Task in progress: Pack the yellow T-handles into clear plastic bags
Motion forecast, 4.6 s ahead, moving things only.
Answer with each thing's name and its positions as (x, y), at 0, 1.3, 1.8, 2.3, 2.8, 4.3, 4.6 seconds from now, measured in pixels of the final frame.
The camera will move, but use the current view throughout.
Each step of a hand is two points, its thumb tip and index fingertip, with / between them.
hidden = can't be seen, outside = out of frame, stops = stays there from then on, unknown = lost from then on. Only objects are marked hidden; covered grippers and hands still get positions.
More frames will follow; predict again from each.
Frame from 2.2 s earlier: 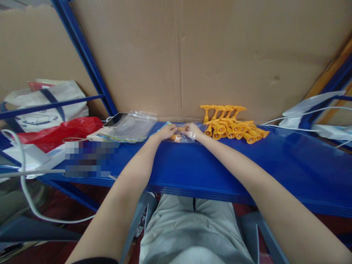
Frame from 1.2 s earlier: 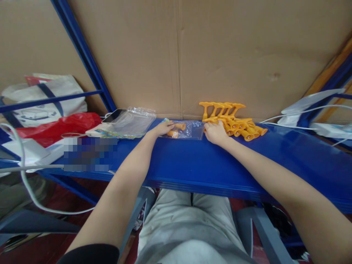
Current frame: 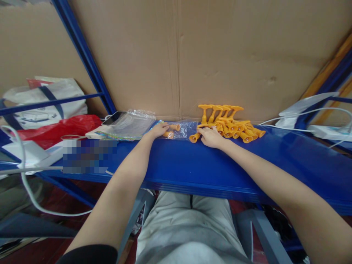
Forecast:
clear plastic bag with colorful header: (179, 131) (181, 136) (183, 138) (184, 140) (185, 143) (182, 138) (182, 138)
yellow T-handle: (199, 134) (197, 136) (199, 134) (197, 134) (193, 135) (185, 133) (186, 133)
left hand: (168, 126)/(171, 129) (175, 127)/(174, 129) (177, 128)/(177, 132) (178, 129)/(178, 133) (179, 124)/(182, 125) (175, 126)/(178, 123) (176, 126)/(176, 129)
right hand: (203, 136)/(196, 134) (199, 137)/(199, 136) (200, 134)/(202, 136) (197, 134)/(200, 137) (194, 135)/(194, 135) (195, 137)/(189, 133) (194, 137)/(188, 134)

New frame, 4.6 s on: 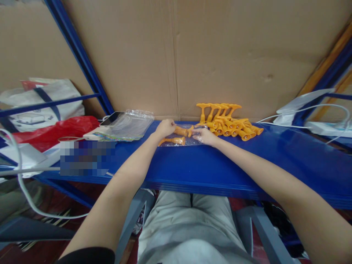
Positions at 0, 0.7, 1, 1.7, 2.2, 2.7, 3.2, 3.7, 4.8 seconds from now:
yellow T-handle: (184, 132) (183, 132) (183, 131) (176, 128) stops
yellow T-handle: (212, 128) (212, 128) (212, 128) (207, 126) (206, 126) (203, 132) (202, 132) (200, 125) (200, 131)
right hand: (193, 136)/(187, 133) (186, 141)/(182, 140) (185, 140)/(182, 140) (207, 126)/(207, 125) (205, 132)/(205, 132) (206, 129)/(197, 130) (205, 133)/(199, 134) (201, 128)/(199, 121) (206, 133)/(206, 133)

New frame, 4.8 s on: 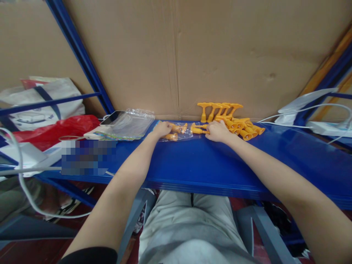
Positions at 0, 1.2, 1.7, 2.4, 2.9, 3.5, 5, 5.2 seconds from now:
yellow T-handle: (201, 131) (199, 138) (196, 133) (187, 133) (184, 132) (181, 133) hidden hidden
left hand: (170, 126)/(169, 129) (173, 126)/(172, 130) (171, 123)/(171, 126) (168, 123)/(164, 124) (170, 122)/(165, 124) stops
right hand: (207, 133)/(207, 132) (204, 141)/(206, 141) (198, 135)/(201, 136) (187, 134)/(187, 135) (187, 133)/(185, 133) (181, 132)/(182, 134) (202, 128)/(202, 127) (202, 127)/(203, 125)

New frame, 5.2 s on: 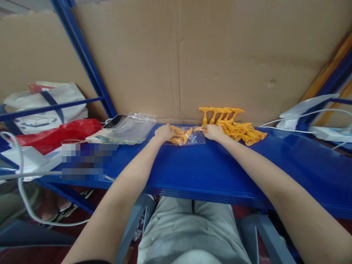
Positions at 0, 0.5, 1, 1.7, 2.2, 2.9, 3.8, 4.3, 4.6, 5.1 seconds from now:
yellow T-handle: (206, 130) (203, 122) (200, 115) (209, 130) (202, 138) (206, 139) (212, 139) (210, 139) (209, 144) (205, 137)
left hand: (172, 129)/(169, 129) (173, 129)/(169, 129) (173, 129)/(169, 129) (173, 129)/(170, 129) (173, 129)/(170, 129) (177, 129)/(177, 129) (199, 142)/(208, 143) (201, 136)/(204, 139) (200, 136)/(203, 140) (191, 130)/(197, 129)
right hand: (204, 131)/(204, 129) (200, 124)/(200, 121) (200, 113)/(202, 109) (205, 133)/(206, 130) (206, 140)/(203, 140) (207, 141)/(206, 140) (213, 142)/(212, 143) (214, 141)/(210, 141) (209, 147)/(206, 146) (204, 138)/(200, 131)

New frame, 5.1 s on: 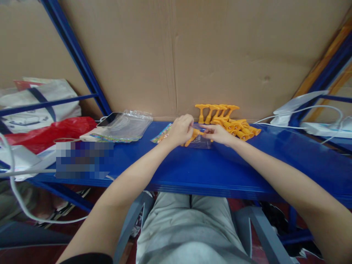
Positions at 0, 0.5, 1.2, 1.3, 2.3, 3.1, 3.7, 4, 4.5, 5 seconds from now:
clear plastic bag with colorful header: (184, 137) (184, 137) (189, 136) (189, 136) (188, 135) (186, 136) (188, 142) (192, 147) stops
left hand: (188, 127)/(193, 127) (169, 129)/(165, 129) (186, 127)/(178, 128) (188, 128)/(178, 129) (184, 124)/(178, 130) (177, 129)/(179, 131) (181, 129)/(180, 129) stops
right hand: (201, 135)/(196, 128) (197, 139)/(194, 136) (199, 141)/(194, 137) (200, 139)/(195, 136) (201, 132)/(202, 132) (196, 134)/(199, 138) (210, 125)/(213, 127) (203, 130)/(207, 137) (206, 133)/(206, 134) (207, 133)/(207, 134)

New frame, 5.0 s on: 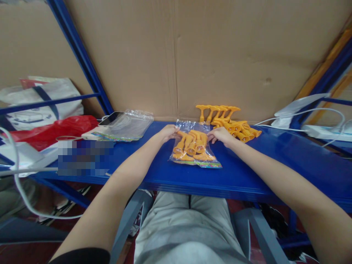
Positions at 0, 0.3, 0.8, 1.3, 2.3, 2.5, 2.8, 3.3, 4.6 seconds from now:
clear plastic bag with colorful header: (194, 146) (195, 147) (195, 146) (194, 147) (192, 147) (191, 148) (192, 148) (191, 149) (206, 122)
left hand: (181, 129)/(180, 129) (180, 130)/(179, 130) (181, 131)/(182, 129) (178, 134)/(182, 133) (175, 132)/(180, 134) (176, 133)/(182, 135) (180, 133)/(186, 135) (188, 136)/(193, 134) (177, 121)/(184, 116)
right hand: (207, 134)/(207, 135) (207, 131)/(209, 133) (206, 132)/(205, 132) (209, 135)/(208, 133) (202, 132)/(210, 138) (202, 132)/(211, 139) (201, 137)/(212, 138) (199, 136)/(205, 141) (216, 116)/(214, 114)

